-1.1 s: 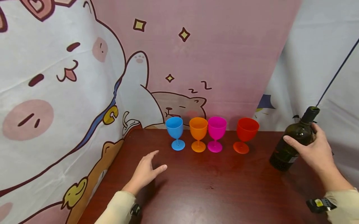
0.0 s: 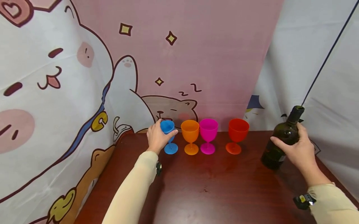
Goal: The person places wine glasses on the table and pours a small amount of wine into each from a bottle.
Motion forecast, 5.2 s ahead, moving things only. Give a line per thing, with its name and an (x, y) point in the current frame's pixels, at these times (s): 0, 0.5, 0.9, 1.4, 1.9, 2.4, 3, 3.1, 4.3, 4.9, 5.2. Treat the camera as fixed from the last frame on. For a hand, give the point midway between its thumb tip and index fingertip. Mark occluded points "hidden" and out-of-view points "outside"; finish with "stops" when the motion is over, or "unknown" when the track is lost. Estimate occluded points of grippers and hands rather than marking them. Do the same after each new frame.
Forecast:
dark green wine bottle: (283, 139) (282, 140) (282, 139) (283, 140) (281, 139) (275, 139) (247, 135) (241, 136) (243, 137) stops
blue plastic goblet: (168, 135) (167, 136) (169, 144) (186, 154) (186, 155) (186, 155) (189, 155) stops
left hand: (172, 124) (170, 126) (173, 135) (191, 146) (189, 147) (189, 145) (192, 145) stops
right hand: (290, 130) (290, 129) (290, 130) (291, 130) (289, 131) (278, 131) (243, 132) (237, 133) (226, 143) stops

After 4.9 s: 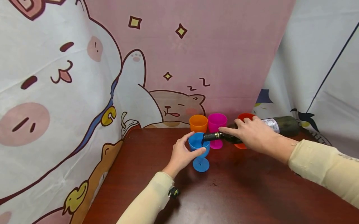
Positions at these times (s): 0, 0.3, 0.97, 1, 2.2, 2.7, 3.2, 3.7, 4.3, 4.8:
dark green wine bottle: (255, 130) (256, 130) (256, 130) (256, 131) (262, 126) (285, 139) stops
blue plastic goblet: (200, 149) (200, 149) (200, 149) (200, 149) (200, 149) (200, 150) (200, 149) (200, 150) (200, 150) (190, 148)
left hand: (203, 140) (203, 140) (203, 140) (203, 140) (203, 140) (203, 140) (203, 140) (203, 142) (204, 142) (192, 141)
right hand: (236, 137) (236, 136) (236, 137) (236, 137) (267, 118) (294, 128) stops

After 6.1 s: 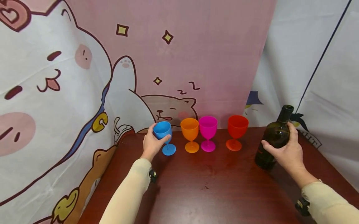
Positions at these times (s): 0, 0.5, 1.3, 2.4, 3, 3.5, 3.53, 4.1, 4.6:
orange plastic goblet: (190, 134) (190, 134) (190, 134) (191, 134) (190, 142) (193, 151) stops
left hand: (166, 129) (164, 126) (192, 124) (194, 124) (194, 133) (198, 143) stops

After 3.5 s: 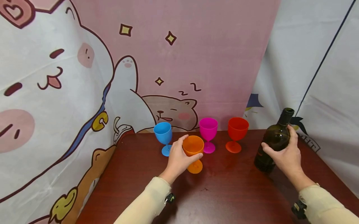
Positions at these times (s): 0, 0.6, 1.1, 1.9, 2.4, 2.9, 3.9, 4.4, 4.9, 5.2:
dark green wine bottle: (274, 142) (274, 142) (274, 142) (260, 136) (243, 134) (245, 128) (244, 128) (246, 128) (246, 132) (233, 141)
right hand: (282, 135) (282, 135) (282, 134) (259, 131) (240, 131) (231, 133) (229, 136) (229, 136) (229, 139) (223, 143)

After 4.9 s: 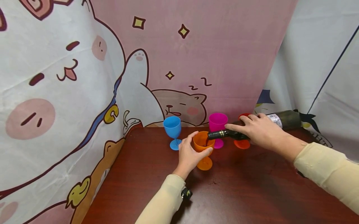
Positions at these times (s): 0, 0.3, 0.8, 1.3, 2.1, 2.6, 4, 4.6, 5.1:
dark green wine bottle: (257, 126) (244, 135) (256, 127) (298, 138) (300, 142) stops
orange plastic goblet: (204, 148) (205, 148) (204, 148) (204, 149) (205, 149) (206, 149) (205, 145) (201, 131) (198, 128)
left hand: (209, 140) (208, 140) (208, 140) (209, 140) (209, 140) (209, 140) (207, 138) (202, 123) (199, 120)
right hand: (240, 133) (234, 137) (261, 119) (306, 129) (308, 134) stops

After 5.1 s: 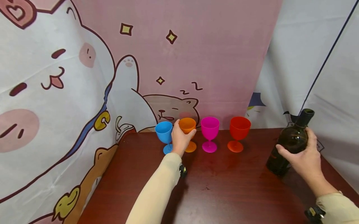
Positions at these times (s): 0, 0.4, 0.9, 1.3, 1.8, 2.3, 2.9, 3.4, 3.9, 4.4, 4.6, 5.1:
dark green wine bottle: (289, 144) (290, 144) (289, 144) (290, 145) (290, 144) (290, 144) (290, 144) (278, 142) (258, 136) (256, 128) (255, 127) (254, 125)
magenta plastic goblet: (210, 133) (210, 133) (210, 133) (212, 133) (217, 138) (203, 151) stops
left hand: (191, 124) (193, 123) (213, 122) (217, 122) (222, 130) (209, 144) (206, 144) stops
right hand: (298, 137) (298, 137) (298, 137) (298, 137) (297, 137) (298, 136) (298, 137) (280, 135) (253, 132) (240, 132) (239, 132) (237, 131)

